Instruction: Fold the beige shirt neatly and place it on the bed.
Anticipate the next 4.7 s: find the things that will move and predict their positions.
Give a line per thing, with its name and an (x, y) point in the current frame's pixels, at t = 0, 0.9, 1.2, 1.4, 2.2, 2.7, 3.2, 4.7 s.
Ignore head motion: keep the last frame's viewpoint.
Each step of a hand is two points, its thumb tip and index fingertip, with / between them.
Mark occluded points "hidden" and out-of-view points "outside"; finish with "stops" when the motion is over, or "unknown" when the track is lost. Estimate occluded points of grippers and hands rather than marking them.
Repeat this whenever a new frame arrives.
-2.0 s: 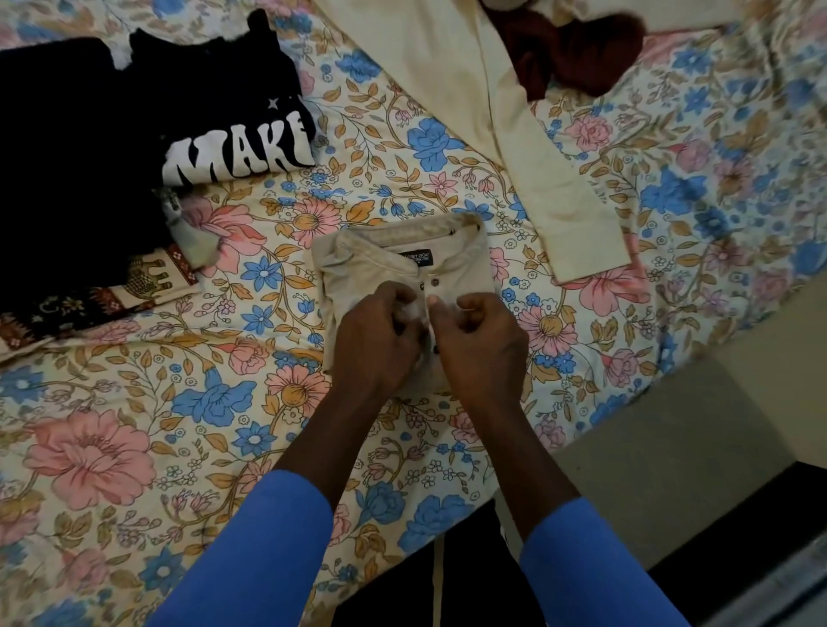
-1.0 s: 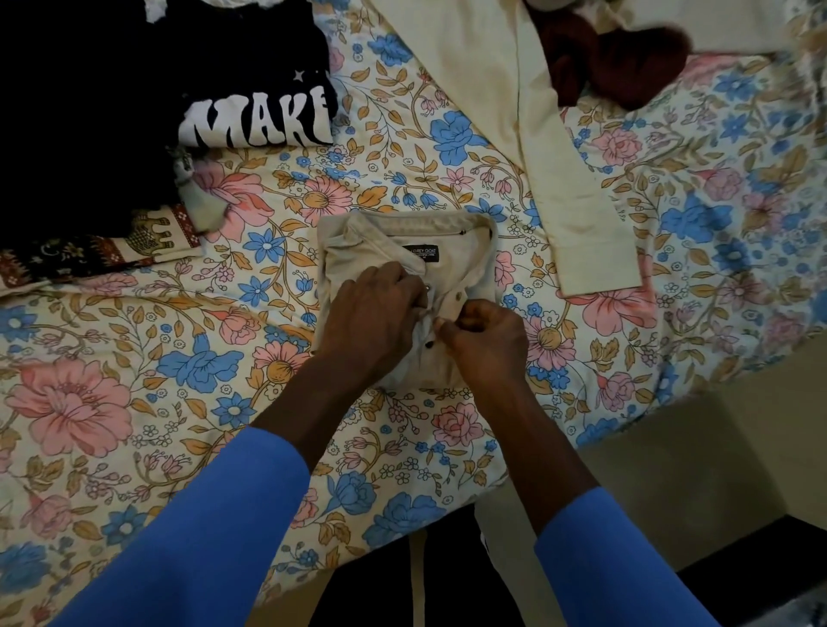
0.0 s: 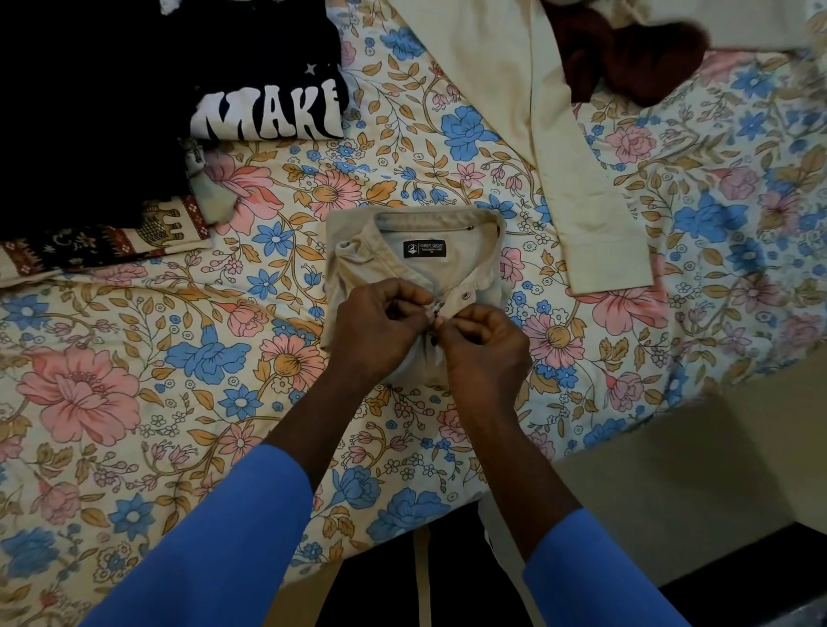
beige henley shirt with dark buttons: (415, 296) (422, 295) (421, 291) (422, 287) (427, 285) (419, 287) (220, 177) outside
cream-beige long-sleeved collared shirt: (491, 54) (491, 54) (491, 54) (491, 54) (491, 54) (491, 54) (491, 54) outside
left hand: (426, 316)/(428, 299) (423, 286)/(420, 284) (428, 278)/(415, 289) (436, 283)/(432, 288) (439, 285)/(438, 280) (391, 283)/(337, 277) (222, 205)/(219, 184) (499, 135)/(447, 107)
right hand: (440, 320)/(454, 316) (461, 297)/(458, 298) (448, 296)/(451, 292) (445, 297)/(446, 291) (460, 292)/(456, 285) (442, 262)/(461, 256) (357, 150)/(344, 139) (569, 64)/(553, 69)

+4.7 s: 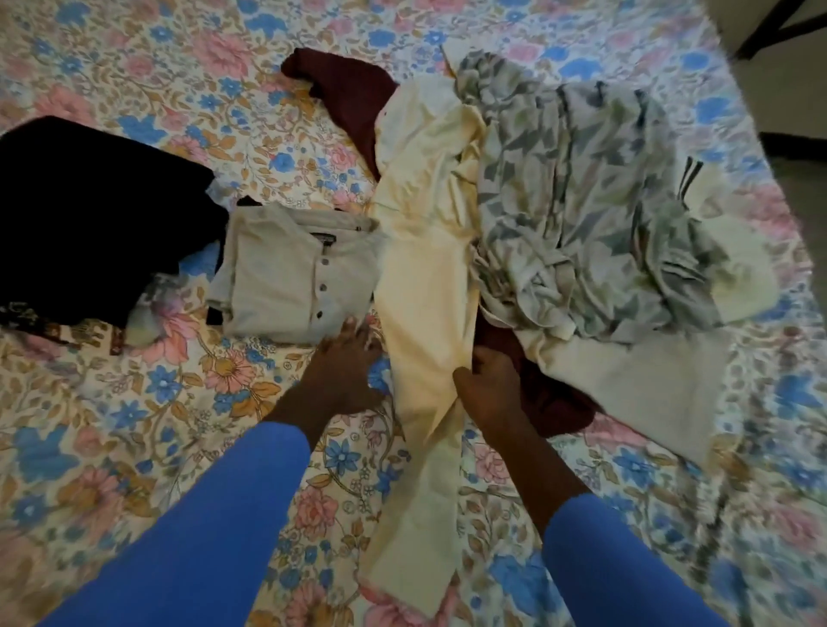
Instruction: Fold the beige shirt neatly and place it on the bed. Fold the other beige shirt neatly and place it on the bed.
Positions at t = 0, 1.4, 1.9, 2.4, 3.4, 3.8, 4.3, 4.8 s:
cream-beige long-sleeved collared shirt: (424, 271) hidden hidden hidden hidden hidden outside outside

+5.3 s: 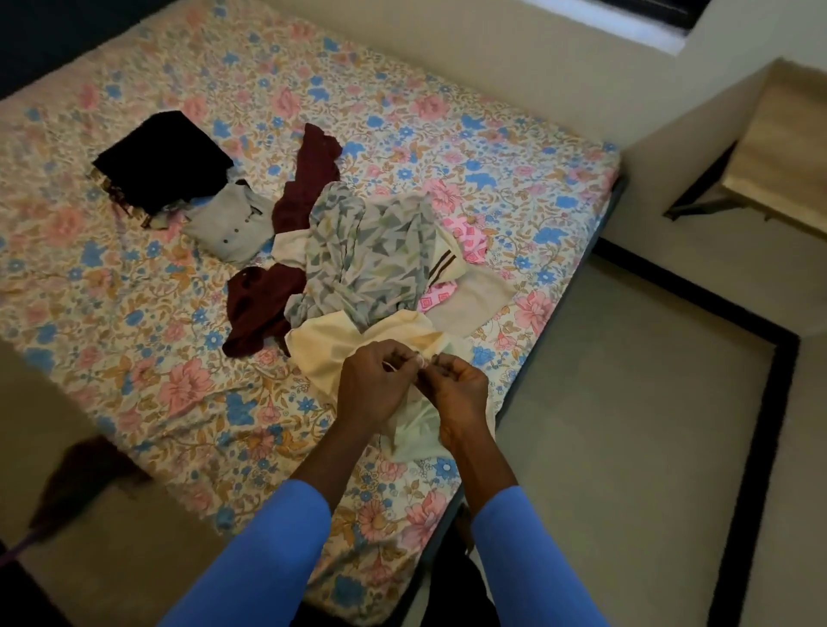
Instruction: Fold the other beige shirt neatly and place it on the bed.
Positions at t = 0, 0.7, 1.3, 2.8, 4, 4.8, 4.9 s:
cream-beige long-sleeved collared shirt: (394, 381) (349, 373) (372, 374) (377, 377) (320, 402) (314, 492) (296, 504)
left hand: (414, 360)/(410, 363) (414, 378)/(413, 386) (421, 369)/(430, 378) (415, 383)/(420, 376) (341, 379)/(343, 378) (282, 484)/(279, 469) (265, 492)/(260, 481)
right hand: (418, 368)/(423, 366) (417, 389)/(419, 381) (434, 381)/(440, 379) (434, 378)/(434, 382) (365, 389)/(359, 389) (292, 487)/(298, 482) (276, 495)/(279, 490)

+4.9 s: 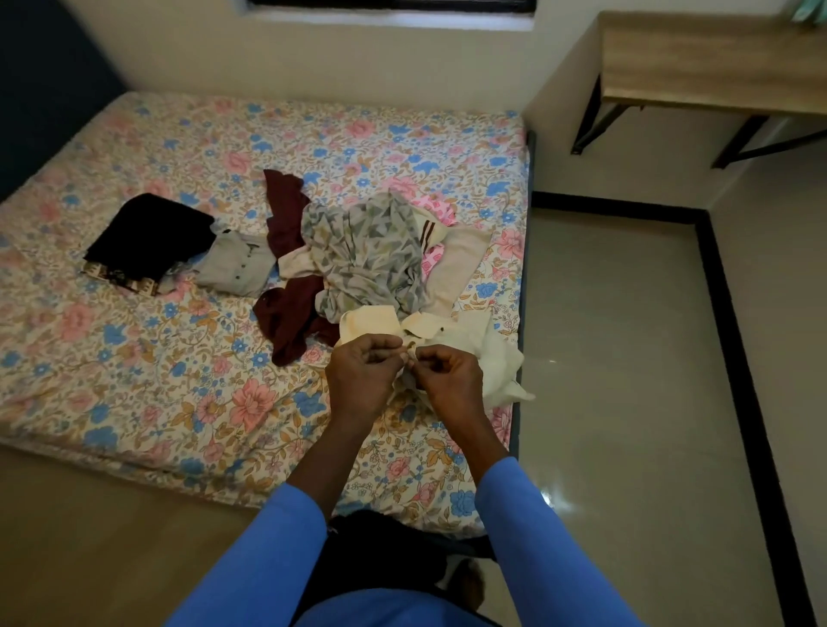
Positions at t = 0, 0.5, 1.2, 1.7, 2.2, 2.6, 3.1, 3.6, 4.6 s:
cream-beige long-sleeved collared shirt: (429, 356) (362, 350) (314, 317) (235, 229) (269, 230) (307, 310) (307, 298) (327, 302) (311, 329)
left hand: (404, 356)/(400, 344) (340, 323)/(351, 317) (338, 281)/(346, 295) (240, 90)/(256, 91) (294, 78)/(306, 75) (309, 249)/(311, 256) (358, 263)/(373, 261) (320, 212)/(319, 214) (329, 280)/(326, 281)
right hand: (409, 362)/(412, 354) (362, 334)/(364, 333) (336, 300)/(334, 291) (272, 106)/(269, 111) (343, 112)/(331, 108) (370, 203)/(357, 206) (326, 205)/(345, 213) (383, 260)/(391, 270) (331, 290)/(338, 285)

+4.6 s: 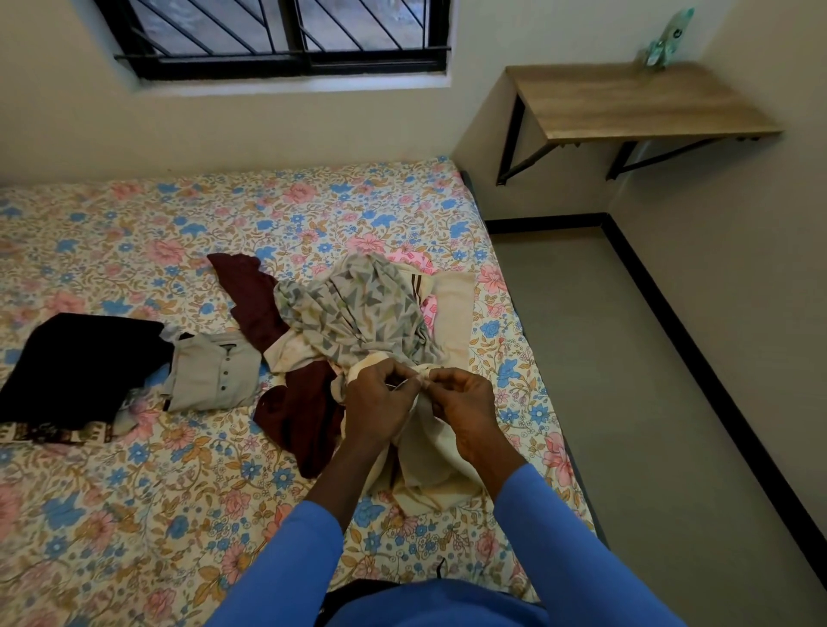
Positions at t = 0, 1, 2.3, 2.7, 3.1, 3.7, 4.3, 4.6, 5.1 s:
left hand: (417, 376)/(416, 379) (423, 385)/(435, 387) (378, 356)/(366, 364) (402, 369)/(406, 374) (412, 389)/(408, 385) (419, 392)/(419, 391) (422, 396)/(423, 395) (415, 394)/(419, 397) (422, 398)/(417, 395)
right hand: (421, 385)/(425, 379) (442, 381)/(433, 374) (453, 359)/(460, 364) (423, 379)/(424, 381) (418, 396)/(414, 395) (423, 399)/(426, 390) stops

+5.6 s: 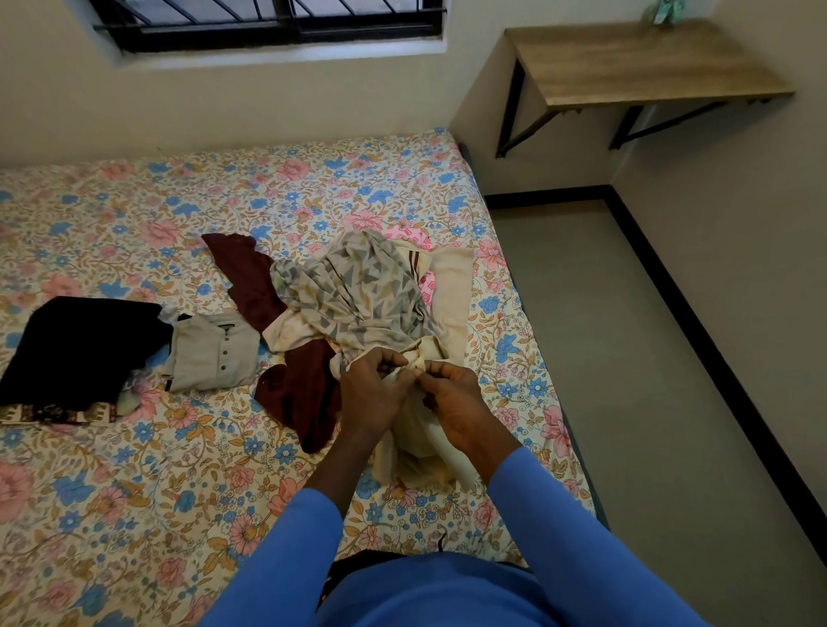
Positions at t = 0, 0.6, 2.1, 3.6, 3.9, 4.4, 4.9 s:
cream-beige long-sleeved collared shirt: (416, 419) (414, 419) (412, 422) (413, 383) (413, 386) (421, 397) (418, 397)
left hand: (411, 367)/(405, 363) (408, 364)/(413, 365) (413, 367)/(424, 370) (386, 301)/(386, 296) (402, 328)/(399, 320) (421, 351)/(420, 338) (414, 352)/(416, 344)
right hand: (416, 375)/(410, 370) (418, 373)/(417, 363) (429, 378)/(425, 377) (449, 353)/(452, 366) (430, 349)/(425, 348) (421, 356)/(422, 347) (422, 357)/(429, 341)

